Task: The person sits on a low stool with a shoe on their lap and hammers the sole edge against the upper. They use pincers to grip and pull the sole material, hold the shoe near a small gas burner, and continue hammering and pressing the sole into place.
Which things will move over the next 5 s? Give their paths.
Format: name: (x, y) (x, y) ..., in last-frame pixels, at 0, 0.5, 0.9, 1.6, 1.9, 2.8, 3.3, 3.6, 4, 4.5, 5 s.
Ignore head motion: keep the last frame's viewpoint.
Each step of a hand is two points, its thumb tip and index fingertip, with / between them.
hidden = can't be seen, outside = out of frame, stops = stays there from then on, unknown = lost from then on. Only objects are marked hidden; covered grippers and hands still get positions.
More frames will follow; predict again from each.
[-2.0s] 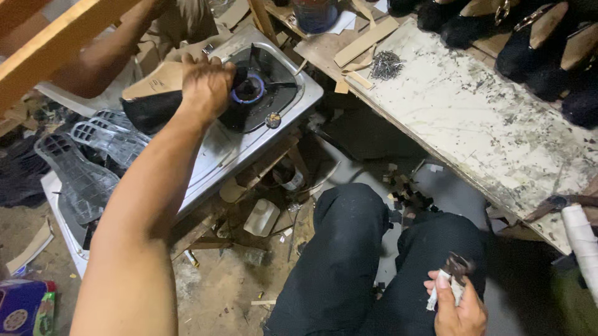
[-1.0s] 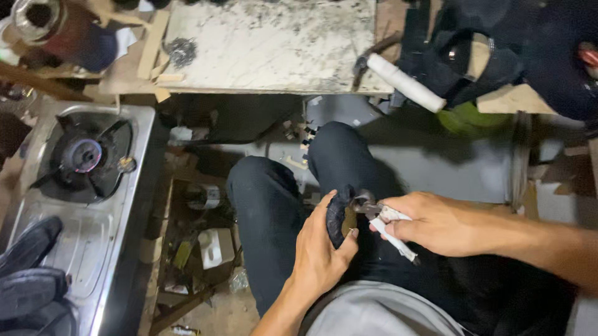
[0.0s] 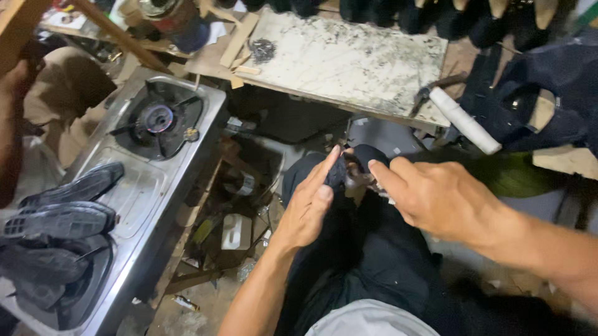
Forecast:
black shoe on a wooden last: (337, 182) (328, 185) (347, 195) (342, 198) (343, 194) (343, 201) (334, 207) (346, 214) (332, 210) (343, 219) (335, 215)
pincers with white-wrapped handles: (372, 182) (357, 195) (372, 195) (382, 206) (372, 196) (375, 208) (349, 222) (378, 230) (351, 221) (371, 236) (348, 238)
left hand: (344, 192)/(338, 145) (324, 186)/(331, 159) (351, 203)/(343, 166) (346, 205)/(339, 172) (348, 202)/(343, 165) (348, 211)/(340, 176) (325, 206)/(329, 183) (349, 227)/(339, 190) (324, 213)/(327, 183) (341, 229)/(332, 194) (322, 227)/(322, 196)
right hand: (399, 196)/(374, 161) (366, 212)/(353, 182) (417, 218)/(374, 177) (393, 226)/(368, 194) (405, 216)/(371, 177) (393, 227)/(364, 186) (362, 232)/(350, 198) (394, 250)/(369, 212) (362, 227)/(348, 194) (382, 255)/(362, 217) (358, 252)/(346, 216)

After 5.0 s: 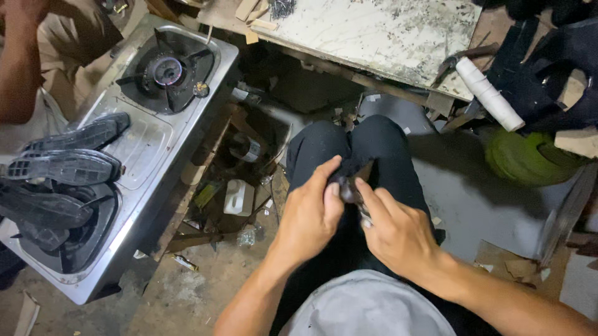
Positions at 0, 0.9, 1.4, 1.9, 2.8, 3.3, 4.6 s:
black shoe on a wooden last: (349, 177) (349, 189) (346, 180) (343, 185) (331, 176) (331, 175) (331, 212)
pincers with white-wrapped handles: (359, 203) (364, 231) (364, 214) (362, 235) (371, 206) (344, 204) (371, 89)
left hand: (334, 188)/(336, 158) (336, 203)/(336, 176) (331, 196)/(334, 170) (327, 204)/(330, 176) (315, 187)/(318, 169) (307, 186)/(311, 164) (320, 183)/(333, 170)
right hand: (368, 218)/(359, 180) (368, 237)/(355, 241) (365, 226)/(357, 211) (360, 238)/(353, 244) (359, 211)/(352, 193) (346, 208)/(346, 205) (369, 88)/(376, 87)

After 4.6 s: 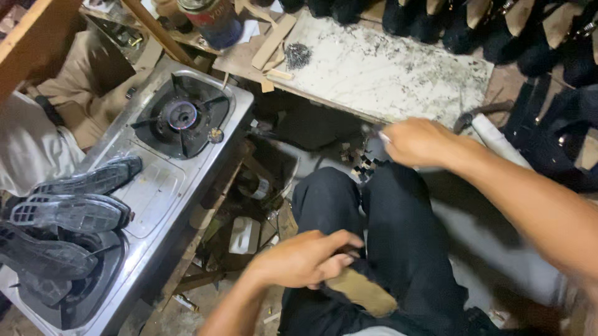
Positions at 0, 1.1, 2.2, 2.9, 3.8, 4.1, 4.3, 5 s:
black shoe on a wooden last: (353, 285) (384, 250) (376, 255) (379, 254) (379, 251) (379, 252) stops
pincers with white-wrapped handles: (385, 142) (396, 87) stops
hammer with white-wrapped handle: (495, 140) (496, 146) (460, 289) outside (451, 213) (559, 240) (418, 215) (426, 223)
left hand: (342, 252)/(354, 235) (402, 194)/(402, 191) (389, 201)/(388, 199) (361, 178)/(389, 195) (359, 173)/(391, 193) (354, 172)/(390, 192) (355, 173)/(393, 191) (361, 171)/(394, 188)
right hand: (386, 145)/(392, 144) (480, 146)/(489, 121) (441, 296)/(437, 290) (457, 299)/(468, 287) (432, 232)/(431, 216) (449, 229)/(455, 208) (426, 240)/(429, 214) (434, 248)/(433, 230)

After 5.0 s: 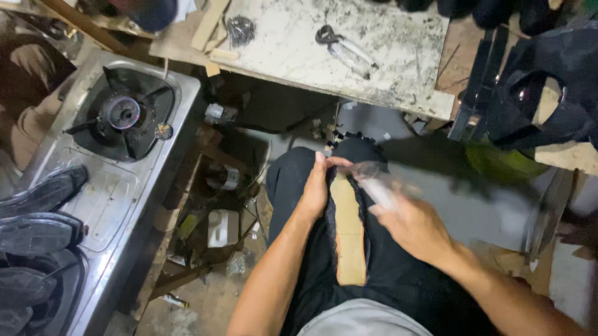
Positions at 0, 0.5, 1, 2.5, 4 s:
black shoe on a wooden last: (348, 228) (339, 241) (315, 221) (347, 249) outside
hammer with white-wrapped handle: (380, 191) (449, 94) (455, 120) stops
left hand: (318, 144)/(356, 158) (311, 187)/(334, 180) (260, 170)/(279, 150) (354, 259)/(342, 197) outside/(380, 326)
right hand: (395, 214)/(395, 195) (442, 111)/(453, 85) (361, 237)/(356, 213) (360, 241)/(356, 202) (410, 331)/(396, 286)

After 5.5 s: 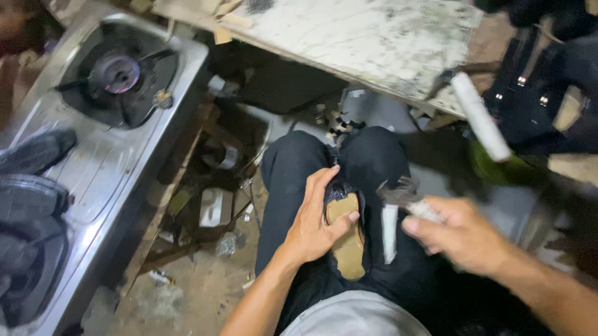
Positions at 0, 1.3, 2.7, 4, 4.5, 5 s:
black shoe on a wooden last: (344, 229) (384, 245) (382, 281) (404, 317) (420, 325) (382, 268)
pincers with white-wrapped handles: (404, 210) (421, 277) (417, 303) (463, 306) (472, 308) (426, 234)
left hand: (353, 217)/(335, 169) (390, 258)/(376, 199) (388, 317)/(375, 241) outside/(430, 333) outside/(446, 335) (382, 289)/(399, 258)
right hand: (409, 223)/(413, 223) (402, 279)/(397, 280) (403, 306)/(403, 294) (488, 326)/(453, 277) (496, 306)/(451, 265) (445, 233)/(424, 198)

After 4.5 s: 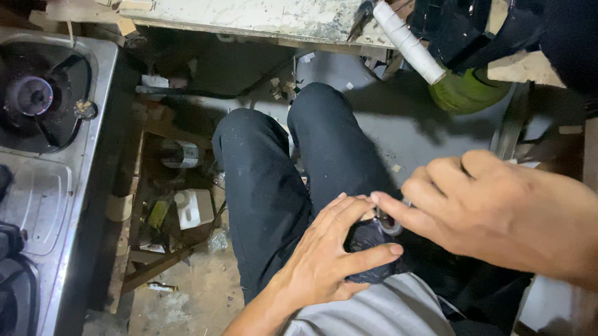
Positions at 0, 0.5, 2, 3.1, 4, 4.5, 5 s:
black shoe on a wooden last: (372, 250) (326, 208) (323, 172) (316, 183) (308, 140) (288, 130) (291, 129)
pincers with white-wrapped handles: (396, 217) (360, 162) (360, 184) (361, 187) (377, 170) (313, 174) (310, 169)
left hand: (365, 282)/(390, 250) (334, 228)/(334, 192) (329, 176)/(317, 129) (322, 185)/(313, 144) (295, 180)/(283, 146) (278, 170)/(266, 143) (280, 164)/(280, 138)
right hand: (434, 213)/(386, 186) (385, 160)/(354, 131) (361, 188)/(356, 190) (364, 184)/(349, 187) (375, 174)/(363, 170) (315, 179)/(304, 165) (320, 185)/(310, 154)

